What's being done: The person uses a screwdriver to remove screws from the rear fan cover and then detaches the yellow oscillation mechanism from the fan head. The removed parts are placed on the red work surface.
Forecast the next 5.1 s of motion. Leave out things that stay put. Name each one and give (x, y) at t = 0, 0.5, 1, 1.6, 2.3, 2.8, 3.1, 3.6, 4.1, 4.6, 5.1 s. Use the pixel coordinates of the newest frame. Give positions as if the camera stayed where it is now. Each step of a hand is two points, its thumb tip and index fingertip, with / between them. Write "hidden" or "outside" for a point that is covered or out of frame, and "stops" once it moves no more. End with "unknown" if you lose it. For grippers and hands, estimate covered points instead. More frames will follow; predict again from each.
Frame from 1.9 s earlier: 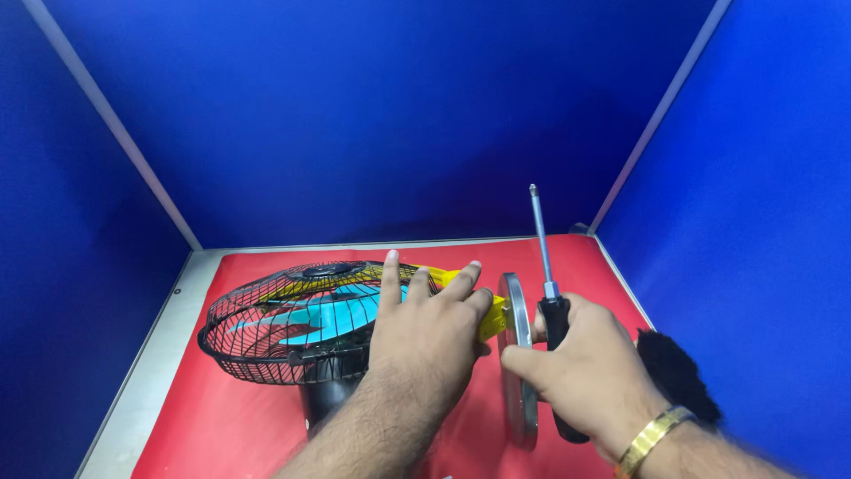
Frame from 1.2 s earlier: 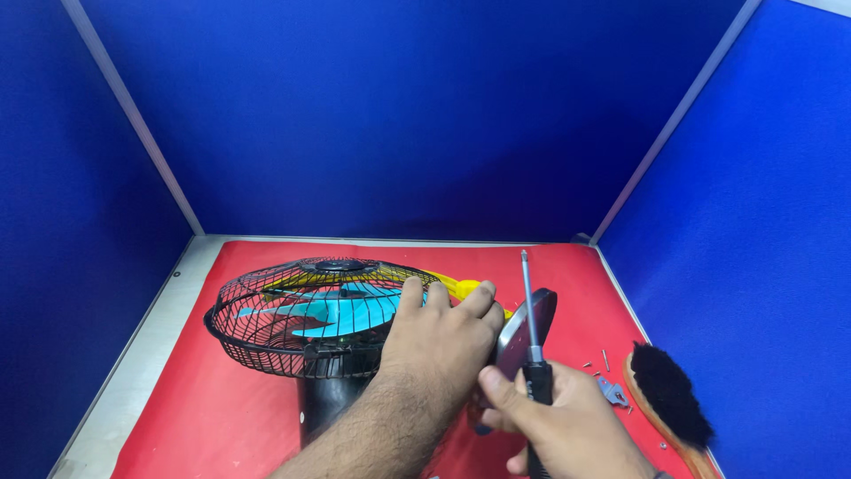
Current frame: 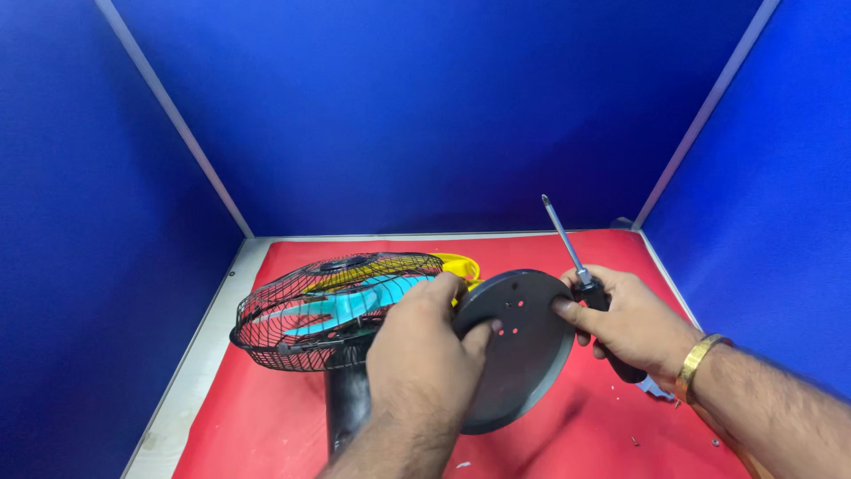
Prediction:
black-handled screwdriver: (589, 287) (606, 320) (584, 404) (586, 399) (584, 401) (582, 390) (583, 386) (580, 397) (594, 389) (598, 380) (593, 382)
round metal base plate: (509, 351) (481, 349) (490, 355) stops
left hand: (492, 326)/(464, 285) (466, 298)/(447, 283) (479, 307)/(463, 297) (483, 305)/(463, 311) (484, 304)/(462, 310) (478, 307)/(463, 309) stops
right hand: (547, 303)/(555, 306) (602, 343)/(591, 349) (604, 438)/(592, 429) (599, 432)/(591, 425) (595, 428)/(586, 426) (630, 442)/(598, 442) (594, 439)/(629, 448) (620, 428)/(616, 438) (624, 410)/(611, 435) (635, 385)/(602, 407) (618, 382)/(599, 416)

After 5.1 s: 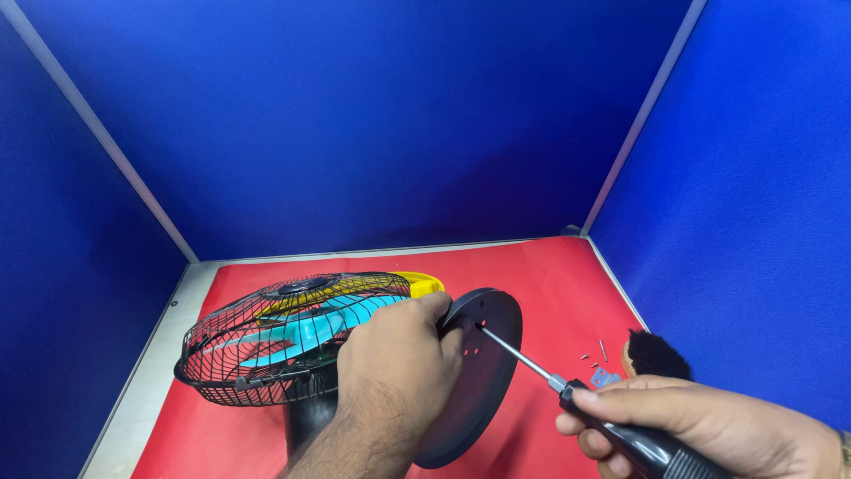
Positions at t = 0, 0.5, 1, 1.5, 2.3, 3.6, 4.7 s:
right hand: (593, 391)/(577, 427) (614, 419)/(610, 433) (622, 410)/(597, 408) (640, 398)/(597, 409) (606, 418)/(603, 418) (635, 398)/(608, 410) (636, 415)/(606, 424)

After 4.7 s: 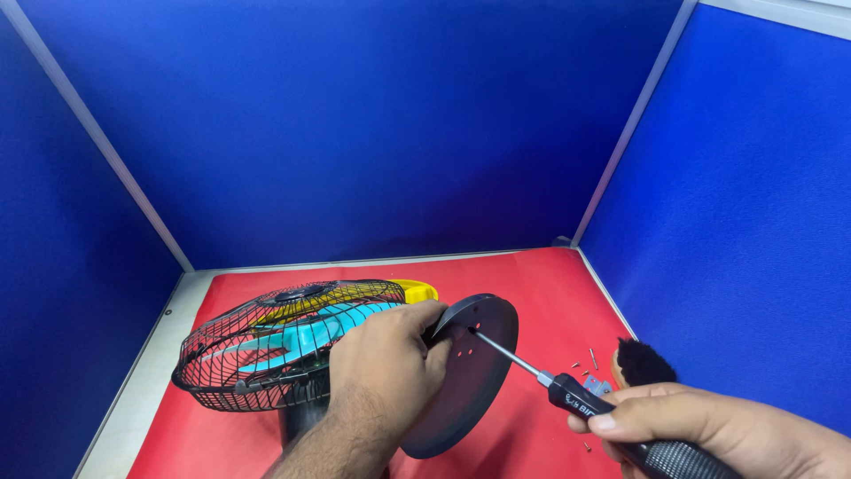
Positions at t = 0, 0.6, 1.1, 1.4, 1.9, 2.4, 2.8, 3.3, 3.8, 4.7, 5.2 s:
black-handled screwdriver: (558, 387) (557, 390) (560, 395) (560, 399) (557, 401) (557, 405) (570, 391) (568, 394) (553, 401) (571, 390) (603, 391)
right hand: (622, 419)/(594, 429) (611, 432)/(582, 428) (612, 444)/(591, 427) (603, 413)/(576, 442) (587, 437)/(588, 447) (570, 427)/(580, 446) (587, 433)/(582, 410) (613, 428)/(588, 393) (607, 417)/(585, 429) (616, 433)/(628, 410) (598, 430)/(605, 424)

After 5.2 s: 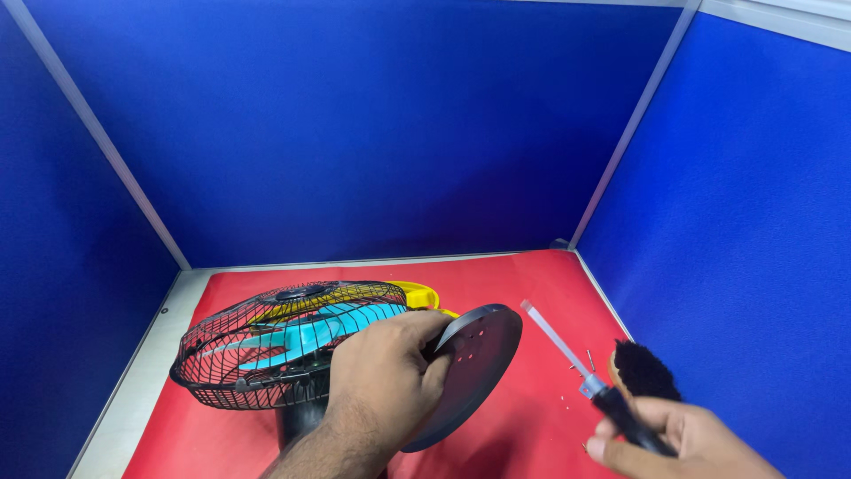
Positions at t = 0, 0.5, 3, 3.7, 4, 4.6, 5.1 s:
black-handled screwdriver: (602, 397) (522, 273) (587, 334) outside outside (548, 307) (522, 324)
round metal base plate: (464, 377) (473, 390) (546, 430) (543, 441) stops
caged fan with teal blades and yellow bracket: (293, 345) (297, 346) (311, 356) (311, 356) (307, 354) (335, 358) (302, 359)
black cylindrical motor cover: (300, 426) (300, 426) (300, 426) (300, 426) outside outside outside
left hand: (448, 355)/(453, 334) (467, 348)/(447, 339) outside (333, 470)/(272, 468) (349, 427)/(301, 418) (341, 447)/(301, 387) (282, 448)/(258, 400)
right hand: (598, 436)/(604, 429) (490, 340)/(511, 313) (562, 376)/(582, 366) (614, 467)/(634, 463) outside (500, 319)/(519, 330) (481, 355)/(491, 362)

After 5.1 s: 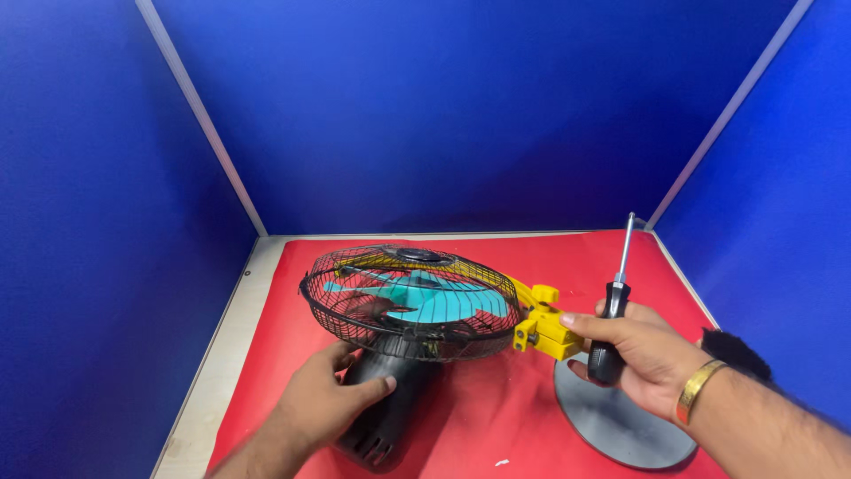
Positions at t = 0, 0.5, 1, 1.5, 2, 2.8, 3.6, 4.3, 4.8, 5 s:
black-handled screwdriver: (618, 290) (593, 276) (561, 381) (585, 284) (563, 157) (584, 115) (570, 351) (497, 292) (493, 314) (526, 315)
caged fan with teal blades and yellow bracket: (410, 302) (416, 296) (400, 280) (415, 283) (408, 255) (483, 251) (463, 250) (458, 265) (464, 269) (473, 266)
black cylindrical motor cover: (383, 410) (448, 369) stops
left hand: (384, 382)/(359, 341) (499, 282)/(520, 311) (396, 294)/(432, 303) (441, 280)/(502, 297) (468, 197)/(535, 226) (532, 201)/(493, 164) (436, 169)/(409, 184) (375, 186)/(368, 206) (401, 181)/(376, 224) (425, 171)/(398, 232)
right hand: (573, 317)/(582, 326) (544, 315)/(567, 314) (576, 411)/(575, 432) (533, 354)/(551, 305) (532, 223)/(545, 188) (539, 184)/(553, 131) (585, 393)/(564, 383) (512, 318)/(486, 329) (523, 348)/(493, 345) (537, 341)/(505, 334)

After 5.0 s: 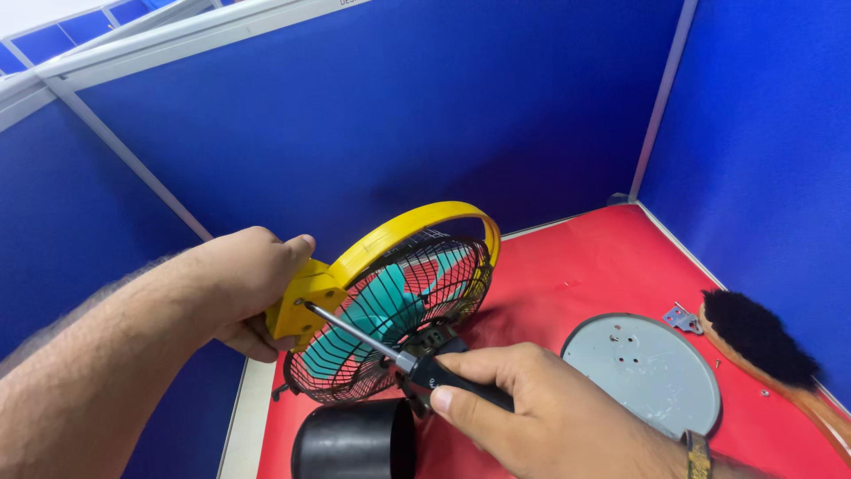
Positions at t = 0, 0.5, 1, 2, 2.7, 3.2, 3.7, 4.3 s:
black-handled screwdriver: (422, 369) (467, 341) (466, 342) (560, 399) (567, 437) (571, 457) (567, 462) (582, 473)
caged fan with teal blades and yellow bracket: (386, 317) (395, 306) (393, 307) (414, 333) (428, 310) (426, 321) (402, 326) (394, 328)
left hand: (310, 237)/(306, 302) (333, 227)/(350, 267) (353, 213)/(355, 260) (410, 285)/(408, 321) (439, 333)/(399, 368) (455, 364)/(405, 384) (451, 371)/(388, 375) (487, 391)/(420, 346)
right hand: (430, 398)/(409, 392) (487, 371)/(472, 398) (496, 363)/(481, 397) (580, 450)/(590, 427) unknown

